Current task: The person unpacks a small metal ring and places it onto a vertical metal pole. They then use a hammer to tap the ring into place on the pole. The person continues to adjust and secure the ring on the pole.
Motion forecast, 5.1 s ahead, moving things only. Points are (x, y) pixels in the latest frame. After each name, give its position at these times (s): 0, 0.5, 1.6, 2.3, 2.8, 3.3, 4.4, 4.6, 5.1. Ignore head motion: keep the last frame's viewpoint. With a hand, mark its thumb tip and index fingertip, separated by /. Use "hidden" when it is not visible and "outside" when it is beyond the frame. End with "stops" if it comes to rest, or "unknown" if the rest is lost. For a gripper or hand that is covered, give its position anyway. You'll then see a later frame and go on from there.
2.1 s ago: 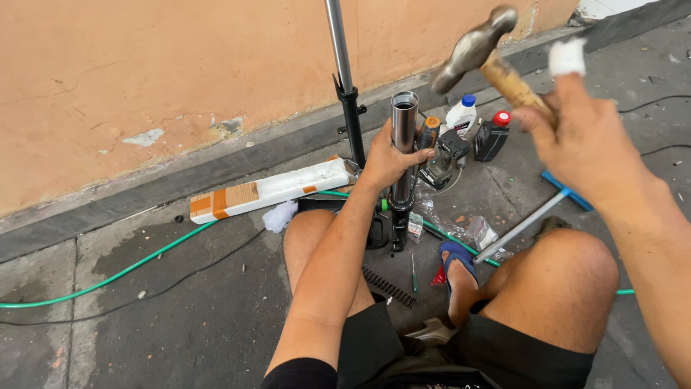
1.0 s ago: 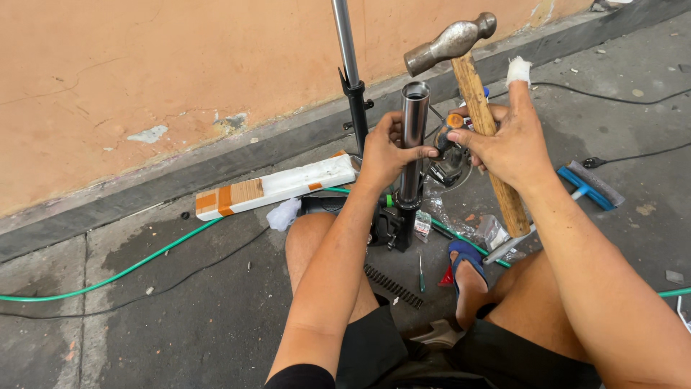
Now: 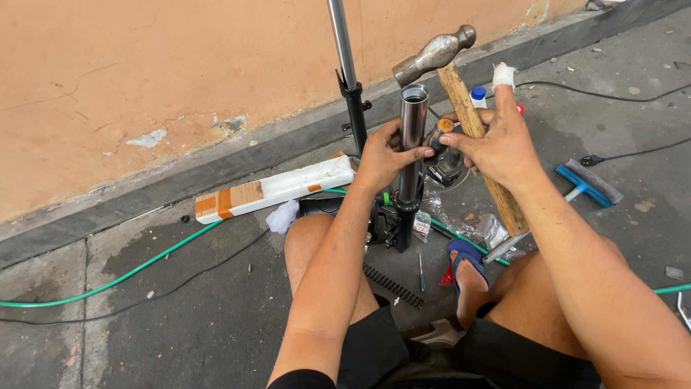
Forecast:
ball-peen hammer with wooden handle: (466, 113) (463, 117) (535, 71) (525, 88) (496, 103) (462, 104) (496, 95) (488, 99) (488, 96)
chrome and black fork tube: (410, 161) (412, 165) (403, 163) (404, 163) (413, 165) (413, 157) (421, 150) stops
screwdriver with orange and black handle: (441, 137) (438, 140) (428, 136) (431, 137) (437, 140) (442, 126) (466, 121) stops
left hand: (434, 151)/(419, 126) (444, 160)/(424, 128) (434, 156)/(414, 128) (437, 156)/(414, 130) (449, 159)/(422, 133) (449, 144)/(421, 115) (452, 148)/(433, 137) (454, 151)/(433, 141) (456, 155)/(427, 138)
right hand: (445, 137)/(481, 105) (442, 139)/(477, 109) (545, 105)/(584, 65) (528, 114)/(564, 94) (455, 130)/(509, 101) (440, 128)/(479, 98) (467, 123)/(514, 94) (459, 124)/(501, 97) (460, 123)/(501, 98)

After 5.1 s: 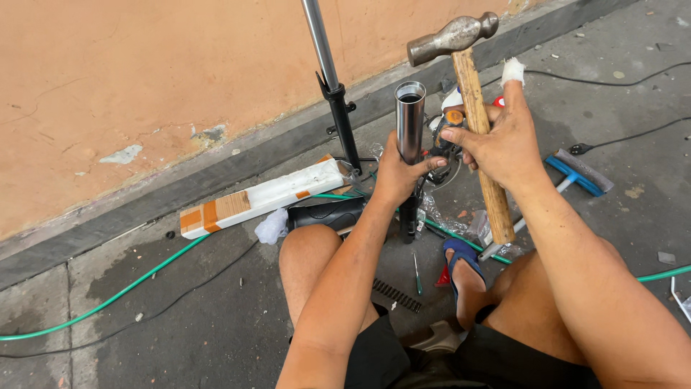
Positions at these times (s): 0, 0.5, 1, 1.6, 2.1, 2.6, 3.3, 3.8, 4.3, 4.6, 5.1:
ball-peen hammer with wooden handle: (474, 102) (471, 102) (470, 99) (466, 100) (461, 97) (463, 98) (490, 96) (540, 78) (529, 90) (560, 60) (513, 108)
left hand: (444, 161)/(413, 144) (442, 162)/(411, 143) (437, 157)/(406, 142) (437, 157)/(405, 142) (442, 152)/(409, 136) (441, 152)/(409, 137) (447, 151)/(412, 133) (450, 145)/(420, 127) (449, 148)/(419, 131) stops
right hand: (446, 131)/(488, 104) (441, 130)/(483, 104) (440, 126)/(479, 98) (438, 127)/(476, 103) (425, 129)/(469, 99) (424, 130)/(466, 105) (464, 111)/(508, 84) (543, 109)/(578, 77) (531, 126)/(553, 76) (553, 95)/(595, 60) (519, 143)/(539, 104)

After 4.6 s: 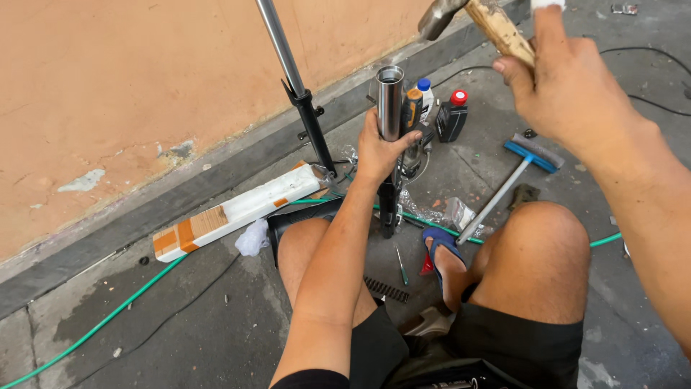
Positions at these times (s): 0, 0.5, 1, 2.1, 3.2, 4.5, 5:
ball-peen hammer with wooden handle: (505, 35) (471, 84) (490, 79) (484, 49) (445, 68) (446, 123) (433, 111)
chrome and black fork tube: (389, 143) (388, 144) (389, 146) (381, 113) (386, 137) (398, 185) (396, 164)
screwdriver with orange and black handle: (411, 110) (410, 115) (412, 114) (452, 81) (423, 88) (421, 136) (414, 124)
left hand: (419, 134)/(389, 117) (418, 135)/(388, 122) (419, 138)/(389, 122) (401, 99)/(388, 99) (404, 145)/(402, 113) (417, 208)/(409, 176) (419, 184)/(406, 150)
right hand: (504, 66)/(534, 31) (480, 115)/(492, 79) (487, 102)/(513, 83) (453, 74)/(500, 46) (422, 91)/(461, 69) (418, 137)/(461, 115) (409, 125)/(449, 110)

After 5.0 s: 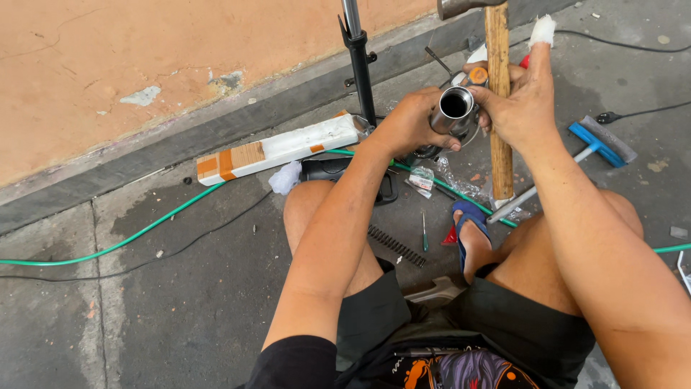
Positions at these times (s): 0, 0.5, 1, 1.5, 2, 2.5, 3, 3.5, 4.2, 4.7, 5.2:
ball-peen hammer with wooden handle: (499, 70) (489, 49) (484, 42) (480, 40) (486, 28) (554, 8) (530, 16) (547, 7) (494, 2) outside (526, 1)
chrome and black fork tube: (443, 125) (429, 101) (427, 90) (427, 83) (434, 73) (432, 68) (430, 67) (431, 67) (439, 62) stops
screwdriver with orange and black handle: (473, 83) (464, 66) (464, 58) (462, 57) (467, 43) (464, 40) (461, 40) (462, 40) (467, 23) (490, 9) (497, 20)
left hand: (463, 150)/(458, 112) (452, 123)/(444, 92) (451, 110)/(441, 83) (452, 84)/(437, 70) (464, 68)/(441, 69) (464, 61)/(447, 53) (463, 61)/(442, 55) (463, 61)/(451, 49) (468, 59)/(451, 44) (453, 66)/(450, 36) (459, 64)/(457, 29)
right hand: (467, 84)/(517, 71) (459, 71)/(506, 47) (459, 68)/(504, 42) (459, 70)/(500, 38) (459, 56)/(511, 32) (555, 41)/(581, 26) (530, 54)/(556, 41) (546, 44)/(571, 18) (455, 35)/outside (482, 19)/outside (489, 29)/outside

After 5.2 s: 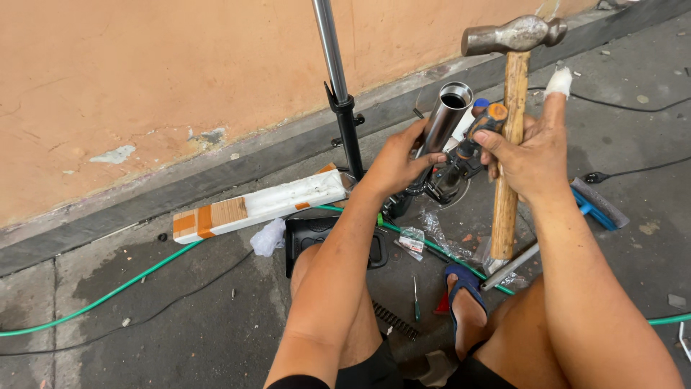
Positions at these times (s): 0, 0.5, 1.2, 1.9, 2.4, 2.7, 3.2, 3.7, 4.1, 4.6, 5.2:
ball-peen hammer with wooden handle: (514, 110) (532, 105) (492, 109) (491, 113) (551, 113) (546, 123) (549, 117) (585, 105) (577, 111) (493, 115) (523, 105)
screwdriver with orange and black handle: (485, 125) (502, 121) (469, 123) (470, 119) (466, 121) (464, 123) (467, 124) (462, 121) (462, 121) (471, 119) (492, 114)
left hand: (446, 158)/(443, 122) (455, 144)/(428, 120) (458, 153)/(433, 115) (470, 146)/(451, 128) (460, 148)/(448, 126) (459, 147)/(449, 125) (456, 148)/(442, 135) (452, 148)/(446, 124) (450, 148)/(440, 129) (459, 154)/(442, 129) (467, 163)/(444, 141)
right hand: (476, 132)/(526, 105) (493, 124)/(546, 109) (461, 128)/(504, 102) (457, 127)/(500, 105) (537, 116)/(571, 120) (546, 152)/(574, 140) (543, 146)/(569, 121) (563, 129)/(586, 113) (530, 129)/(599, 117) (465, 130)/(506, 105) (489, 120)/(540, 90)

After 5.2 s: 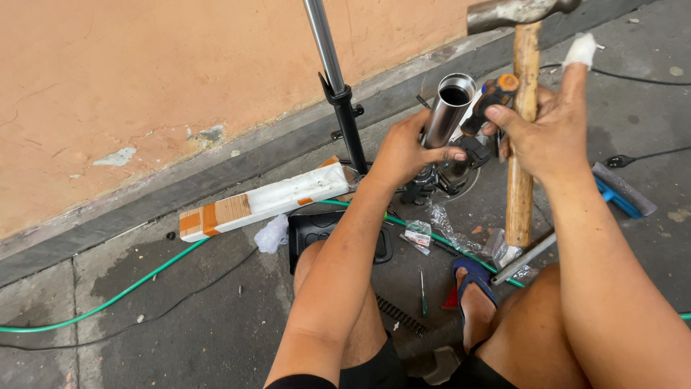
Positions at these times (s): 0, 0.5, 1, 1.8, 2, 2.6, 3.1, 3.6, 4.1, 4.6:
ball-peen hammer with wooden handle: (526, 89) (515, 98) (529, 91) (511, 99) (502, 103) (495, 99) (554, 93) (604, 78) (633, 76) (528, 108)
screwdriver with orange and black handle: (491, 100) (483, 107) (495, 104) (483, 109) (476, 112) (468, 107) (468, 108) (469, 114) (469, 119) (471, 133)
left hand: (465, 155)/(441, 132) (468, 153)/(448, 111) (467, 121)/(444, 119) (467, 126)/(446, 116) (467, 123)/(441, 119) (467, 149)/(437, 116) (466, 140)/(440, 117) (467, 146)/(442, 121) (465, 152)/(442, 126) (474, 158)/(449, 125)
right hand: (489, 108)/(546, 72) (480, 114)/(534, 96) (491, 110)/(550, 94) (478, 118)/(527, 93) (475, 120)/(516, 92) (465, 116)/(510, 78) (533, 100)/(562, 86) (597, 102)/(625, 85) (610, 99)/(674, 61) (474, 135)/(549, 94)

